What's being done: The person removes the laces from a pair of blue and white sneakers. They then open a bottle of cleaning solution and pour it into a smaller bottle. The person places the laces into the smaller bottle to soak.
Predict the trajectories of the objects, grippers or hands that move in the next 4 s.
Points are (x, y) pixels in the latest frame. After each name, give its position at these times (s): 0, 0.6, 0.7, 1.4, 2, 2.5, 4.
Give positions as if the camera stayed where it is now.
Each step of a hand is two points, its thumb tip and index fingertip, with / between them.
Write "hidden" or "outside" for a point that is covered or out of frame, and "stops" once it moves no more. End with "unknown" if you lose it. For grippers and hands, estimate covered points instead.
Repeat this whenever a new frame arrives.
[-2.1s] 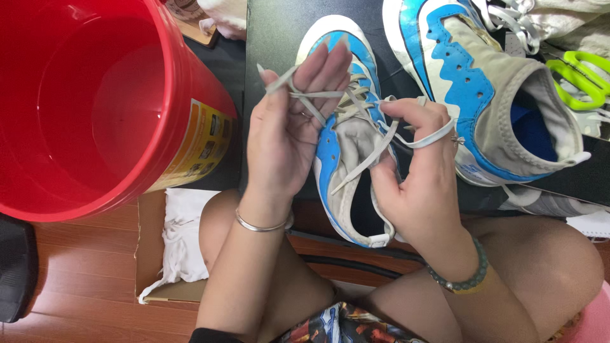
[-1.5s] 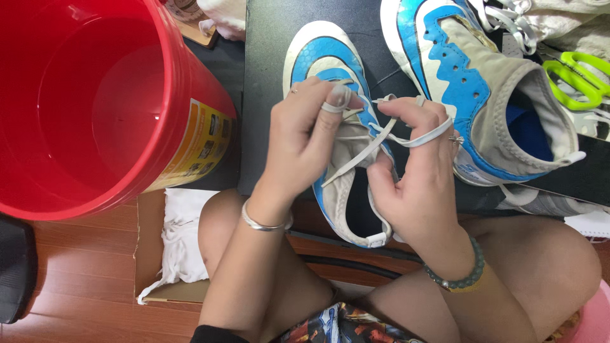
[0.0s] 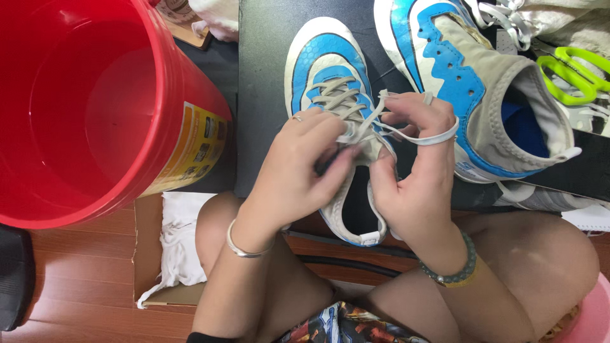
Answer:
off-white flat shoelace: (355, 114) (333, 126) (334, 127) (320, 121) (341, 114) (332, 113) (323, 128)
left hand: (349, 153)/(340, 142) (279, 153)/(291, 125) (281, 151)/(278, 132) (309, 144)/(309, 103) (335, 150)/(337, 113) (315, 129)/(310, 125) (239, 98)/(283, 112)
right hand: (387, 151)/(395, 110) (413, 169)/(393, 142) (434, 167)/(418, 142) (354, 153)/(345, 128) (375, 98)/(381, 90) (345, 126)/(347, 117) (353, 131)/(355, 121)

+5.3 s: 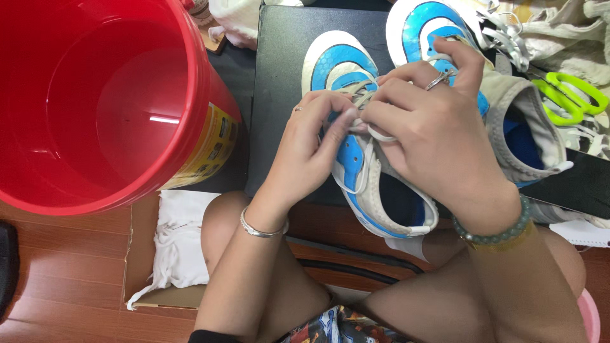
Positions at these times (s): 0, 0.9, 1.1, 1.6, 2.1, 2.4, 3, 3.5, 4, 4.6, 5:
off-white flat shoelace: (362, 110) (404, 102) (393, 122) (370, 127) (417, 111) (376, 110) (377, 109) (383, 117) (379, 110) (380, 121) (338, 139)
left hand: (350, 117)/(349, 112) (353, 145)/(356, 126) (354, 150)/(358, 114) (359, 148)/(360, 120) (346, 151)/(365, 124) (374, 144)/(373, 136) (374, 146)/(345, 139) (356, 160)/(344, 162) (364, 131)/(360, 109) (359, 156)/(347, 149) (218, 141)/(233, 160)
right hand: (369, 123)/(370, 119) outside (422, 82)/(431, 42) (393, 147)/(391, 134) (472, 94)/(480, 85) (384, 160)/(389, 100) (392, 149)/(402, 111) (412, 142)/(432, 109) (404, 149)/(422, 113) (420, 142)/(444, 113) (414, 146)/(427, 110)

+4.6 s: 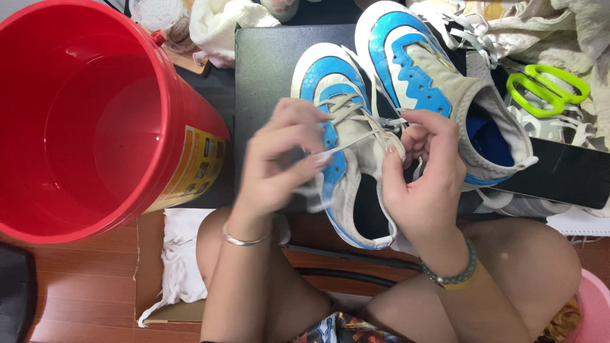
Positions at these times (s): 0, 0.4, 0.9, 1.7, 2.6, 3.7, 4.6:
blue and white sneaker: (347, 146) (343, 146) (334, 151) (335, 150) (335, 155) (334, 155) (330, 155)
off-white flat shoelace: (343, 131) (305, 151) (325, 127) (344, 100) (348, 107) (367, 93) (379, 77)
left hand: (328, 166)/(316, 160) (188, 163)/(206, 178) (331, 161)/(331, 99) (323, 156)/(319, 97) (321, 158)/(313, 109) (321, 159)/(308, 103) (322, 157)/(310, 103)
right hand: (390, 147)/(407, 119) (385, 151)/(391, 117) (335, 141)/(329, 122) (361, 78)/(367, 58) (381, 49)/(400, 17) (472, 15)/(476, 19) (325, 126)/(322, 124)

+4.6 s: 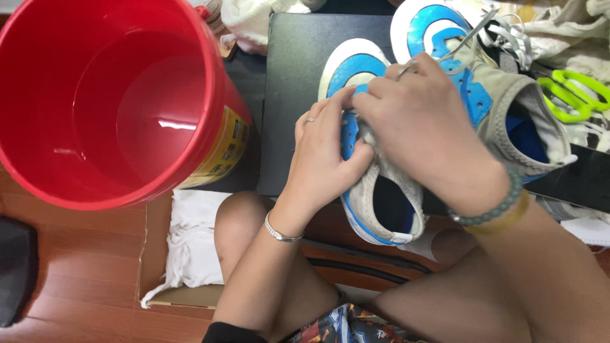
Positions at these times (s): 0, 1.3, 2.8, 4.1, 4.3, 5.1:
blue and white sneaker: (370, 143) (384, 152) (377, 148) (383, 148) stops
off-white flat shoelace: (434, 65) (420, 103) (395, 105) (405, 108) (406, 108) (399, 115)
left hand: (362, 144)/(354, 90) (391, 134)/(397, 124) (368, 110)/(393, 64) (379, 132)/(405, 92) (383, 125)/(405, 83) (388, 141)/(386, 131)
right hand: (370, 113)/(367, 110) (409, 158)/(426, 105) (412, 156)/(419, 112) (412, 154)/(424, 100) (419, 152)/(432, 99) (419, 151)/(425, 103)

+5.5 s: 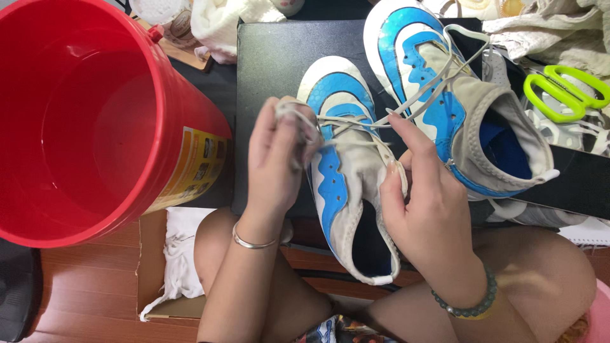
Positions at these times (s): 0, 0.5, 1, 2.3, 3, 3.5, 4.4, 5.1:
blue and white sneaker: (351, 171) (347, 169) (338, 178) (347, 178) stops
off-white flat shoelace: (341, 126) (326, 124) (307, 135) (344, 120) (352, 118) (336, 116) (334, 110) (363, 101)
left hand: (293, 108)/(300, 119) (218, 115)/(251, 149) (264, 128)/(236, 106) (335, 166)/(322, 99) (329, 162)/(313, 112) (329, 161)/(311, 112) (332, 161)/(312, 113) (331, 161)/(308, 108)
right hand: (395, 169)/(398, 120) (391, 170)/(392, 122) (353, 164)/(333, 137) (360, 101)/(370, 74) (396, 59)/(377, 70) (330, 100)/(336, 124) (335, 122)/(300, 28) (447, 30)/(362, 67)

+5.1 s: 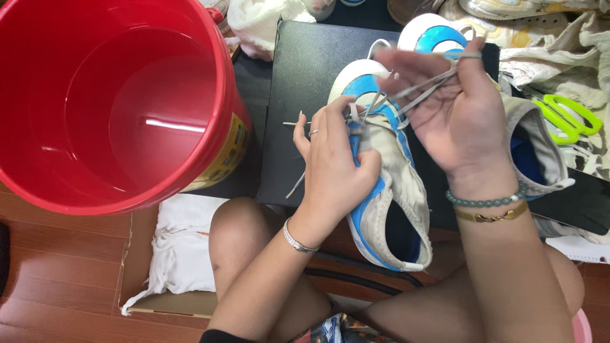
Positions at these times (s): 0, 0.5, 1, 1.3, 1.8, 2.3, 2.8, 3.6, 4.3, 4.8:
off-white flat shoelace: (400, 97) (391, 97) (391, 108) (415, 94) (418, 90) (401, 91) (391, 97) (386, 95) (418, 96) (407, 95)
left hand: (364, 151)/(351, 98) (365, 150)/(353, 100) (365, 150)/(357, 102) (364, 152)/(360, 107) (363, 152)/(356, 121) (368, 152)/(368, 102) (370, 105)/(368, 100) (381, 105)/(378, 81) (364, 143)/(374, 109) (383, 136)/(380, 118)
right hand: (485, 40)/(406, 65) (393, 104)/(369, 64) (414, 78)/(363, 77) (494, 45)/(442, 39) (509, 60)/(473, 22) (438, 90)/(407, 55) (415, 127)/(392, 83) (372, 119)/(379, 106) (448, 77)/(429, 75) (378, 141)/(392, 72)

